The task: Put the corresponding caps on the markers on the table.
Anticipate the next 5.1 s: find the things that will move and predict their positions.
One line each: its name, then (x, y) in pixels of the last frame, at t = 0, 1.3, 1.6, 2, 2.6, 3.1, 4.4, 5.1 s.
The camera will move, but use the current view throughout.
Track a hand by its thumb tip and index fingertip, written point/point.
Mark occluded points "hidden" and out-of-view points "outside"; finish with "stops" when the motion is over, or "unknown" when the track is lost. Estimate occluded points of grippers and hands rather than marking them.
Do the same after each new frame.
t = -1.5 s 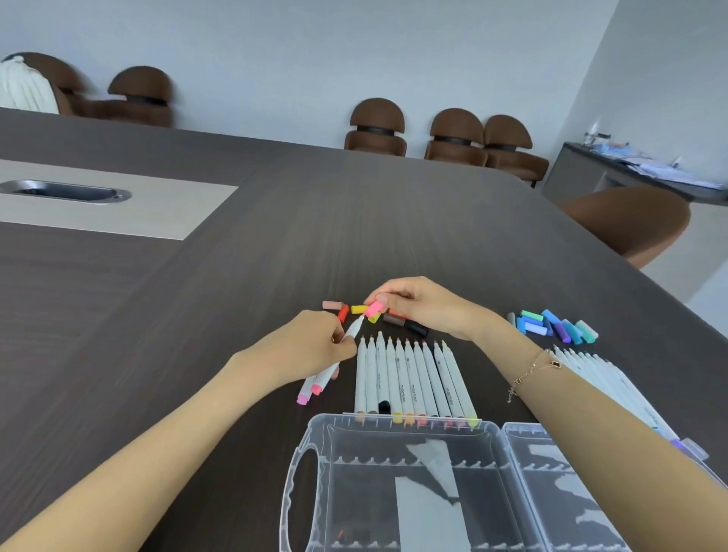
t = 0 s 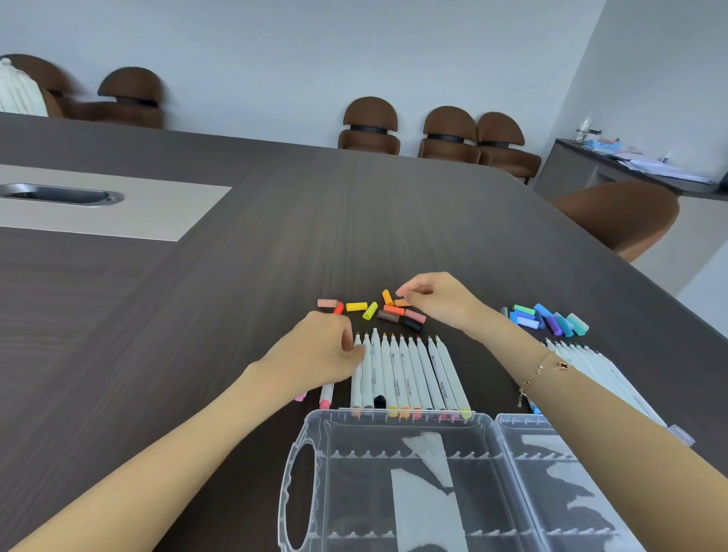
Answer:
ochre marker: (357, 376) (356, 341) (353, 338) (356, 329) (355, 364) (326, 398) stops
ochre cap: (402, 303) (394, 302) (388, 297) (380, 306) (359, 321) hidden hidden hidden
light brown marker: (367, 373) (367, 373) (367, 373) (367, 373) (367, 373) (367, 371) (360, 353) (368, 360)
dark brown cap: (388, 316) (388, 316) (388, 316) (388, 316) (388, 316) (386, 314) (392, 304) (372, 308)
left hand: (362, 342)/(348, 346) (369, 335)/(356, 341) (367, 329)/(352, 339) (372, 317)/(360, 330) (367, 338)/(346, 353) (377, 354)/(352, 360) (375, 336)/(348, 352) (379, 331)/(356, 352)
right hand: (408, 292)/(395, 292) (397, 292)/(387, 287) (391, 289)/(388, 292) (377, 293)/(380, 301) (395, 284)/(388, 288) (386, 314)/(388, 311) (394, 292)/(387, 304) (367, 290)/(367, 306)

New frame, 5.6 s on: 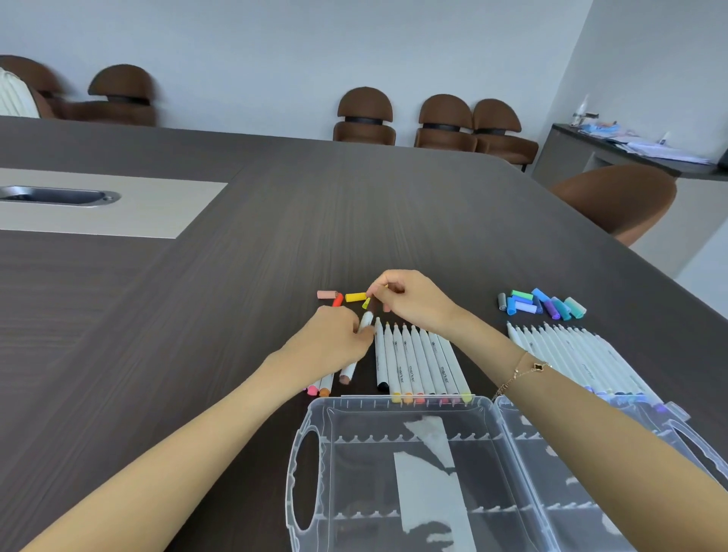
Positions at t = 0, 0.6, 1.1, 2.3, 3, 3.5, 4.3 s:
light brown marker: (356, 348) (337, 385) stops
dark brown cap: (371, 305) hidden hidden hidden (356, 319) stops
black marker: (380, 356) (375, 353) (369, 320) (370, 341) (304, 349) stops
black cap: (409, 312) (409, 312) (405, 282) (380, 299) (316, 309) (323, 308) (323, 308)
left hand: (372, 322)/(354, 344) (385, 340)/(360, 344) (376, 323)/(357, 338) (381, 319)/(362, 343) (321, 321)/(297, 343) (404, 348)/(383, 358) (392, 346)/(374, 355)
right hand: (374, 285)/(368, 293) (406, 299)/(409, 300) (405, 271)/(398, 266) (377, 287)/(377, 296) (408, 293)/(399, 296) (427, 290)/(414, 293) (408, 283)/(398, 285)

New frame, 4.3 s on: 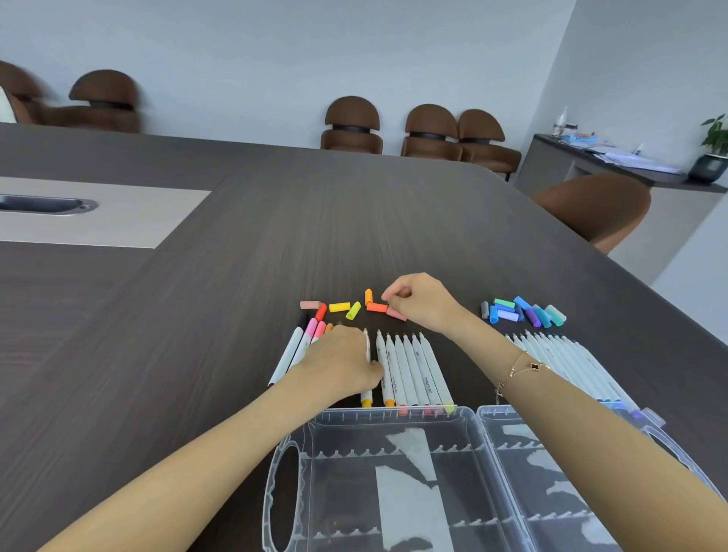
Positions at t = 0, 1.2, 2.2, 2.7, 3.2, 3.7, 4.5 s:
yellow marker: (366, 370) (322, 338) (315, 354) (317, 360) stops
yellow cap: (339, 307) (373, 298) (328, 321) stops
orange marker: (384, 369) (384, 369) (384, 369) (385, 380) (341, 355) (339, 355) (305, 346)
orange cap: (369, 296) (369, 296) (369, 296) (369, 296) (367, 279) (370, 308) (315, 316)
left hand: (375, 358)/(356, 367) (339, 329)/(335, 337) (328, 346)/(306, 352) (388, 355)/(372, 362) (355, 342)/(342, 354) (355, 335)/(344, 345) (322, 330)/(303, 341)
right hand: (392, 293)/(382, 295) (382, 293)/(366, 297) (402, 290)/(389, 292) (393, 278)/(389, 287) (368, 279)/(366, 274) (368, 302)/(365, 298) (380, 362)/(410, 366)

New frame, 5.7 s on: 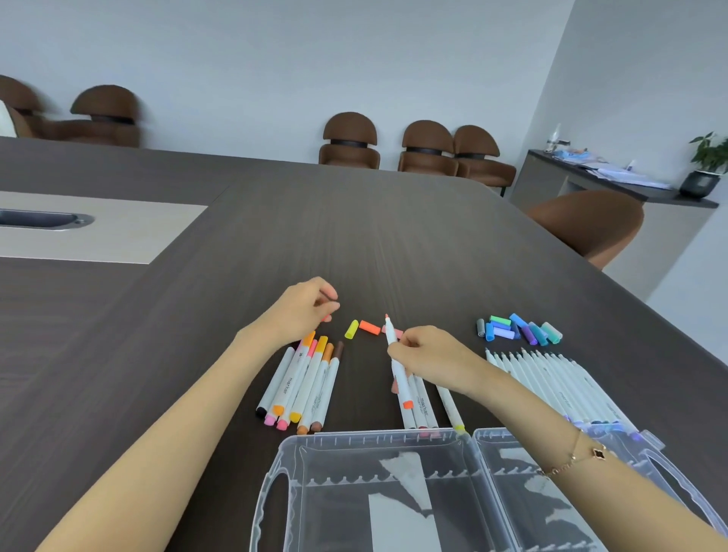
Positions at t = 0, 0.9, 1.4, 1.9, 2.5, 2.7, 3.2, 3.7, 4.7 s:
red-orange marker: (398, 363) (376, 361) (399, 366) (406, 373) (394, 391) (376, 394) (373, 391) (356, 384) (370, 402)
red-orange cap: (370, 328) (370, 328) (370, 328) (370, 328) (349, 330) (347, 337) (353, 342) (346, 336) (365, 345)
red cap: hidden (341, 304) (334, 324) hidden hidden hidden hidden (319, 327) (319, 327)
dark brown marker: (408, 417) (408, 417) (408, 417) (408, 417) (408, 417) (408, 417) (408, 417) (408, 417) (387, 389)
left hand: (336, 301)/(337, 293) (348, 284)/(351, 298) (342, 302)/(337, 303) (347, 309)/(347, 299) (352, 309)/(356, 309) (350, 319)/(350, 328) (359, 321)/(357, 335) (315, 301)/(321, 291) (309, 320)/(313, 319)
right hand: (388, 341)/(405, 362) (366, 342)/(364, 351) (388, 346)/(388, 359) (394, 353)/(398, 366) (382, 369)/(386, 383) (364, 369)/(369, 383) (358, 363)/(359, 381) (349, 355)/(365, 380) (385, 366)/(405, 372)

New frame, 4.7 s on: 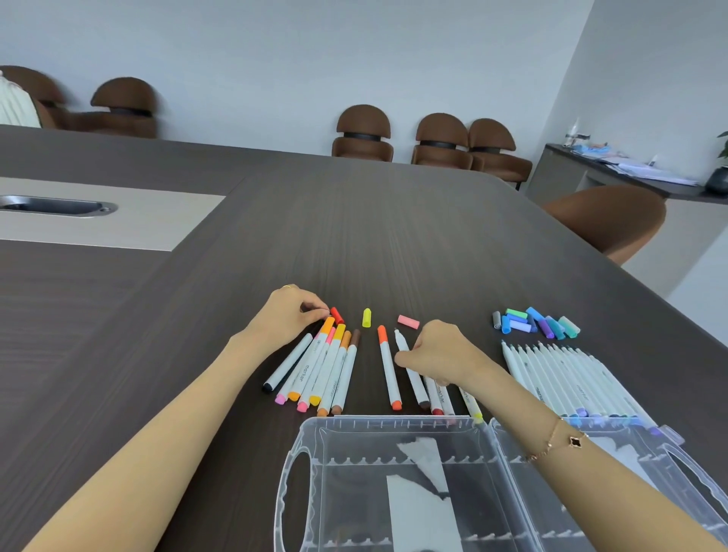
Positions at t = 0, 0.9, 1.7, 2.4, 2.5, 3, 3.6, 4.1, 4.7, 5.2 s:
light brown marker: (345, 379) (345, 379) (345, 382) (377, 353) (373, 361) (367, 339) (395, 351) (401, 348) (392, 353) (380, 355)
dark brown cap: (355, 337) (355, 337) (357, 337) (369, 305) (368, 313) (351, 295) (330, 335) stops
light brown cap: hidden hidden hidden hidden hidden hidden hidden (327, 318) (344, 313) (359, 308)
dark brown marker: (412, 370) (416, 362) (414, 390) stops
left hand: (327, 308)/(330, 307) (316, 310)/(303, 321) (363, 348)/(339, 353) (376, 307)/(372, 330) (371, 291)/(368, 321) (335, 271)/(345, 292) (346, 311)/(331, 337) (335, 307)/(331, 311) (349, 292)/(352, 277) (368, 290)/(370, 293)
right hand: (402, 354)/(423, 360) (400, 340)/(412, 361) (396, 355)/(420, 369) (362, 343)/(380, 368) (362, 352)/(375, 374) (353, 345)/(370, 364) (391, 353)/(414, 358) (393, 349)/(419, 360) (384, 354)/(404, 369) (373, 355)/(384, 373)

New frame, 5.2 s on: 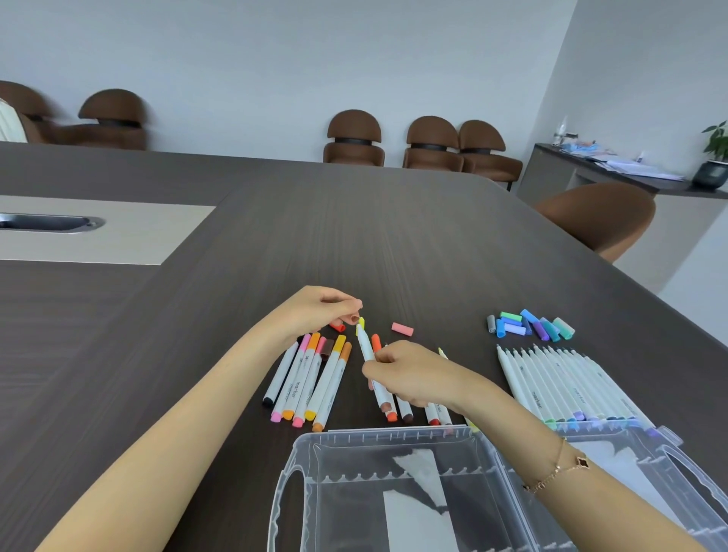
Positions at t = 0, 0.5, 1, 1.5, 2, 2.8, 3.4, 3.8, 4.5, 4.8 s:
light brown marker: (372, 368) (374, 366) (368, 363) (366, 382) (362, 386) stops
dark brown cap: (328, 347) (328, 347) (328, 347) (328, 347) (340, 337) (360, 319) (361, 329) (337, 312) hidden hidden
light brown cap: (351, 318) (362, 319) (360, 326) (356, 341) (376, 341) stops
dark brown marker: (404, 407) (404, 407) (404, 407) (404, 407) (397, 383) (374, 377) (374, 378) (339, 352) (332, 366) (332, 366)
red marker: (431, 414) (431, 414) (431, 414) (431, 414) (431, 414) (431, 414) (431, 414) (431, 414) (423, 379) (420, 367)
left hand: (360, 300)/(362, 302) (370, 308)/(372, 313) (366, 317)/(369, 324) (342, 329)/(337, 329) (341, 352)/(345, 344) (367, 303)/(368, 306) (370, 318)/(365, 327) (345, 302)/(343, 303) (344, 301)/(329, 315) (348, 314)/(337, 321)
right hand: (366, 366)/(378, 384) (365, 361)/(379, 380) (357, 352)/(373, 374) (362, 350)/(389, 370) (383, 366)/(403, 375) (353, 360)/(383, 374) (360, 352)/(382, 373) (368, 330)/(398, 367) (403, 363)/(426, 376) (398, 352)/(424, 371)

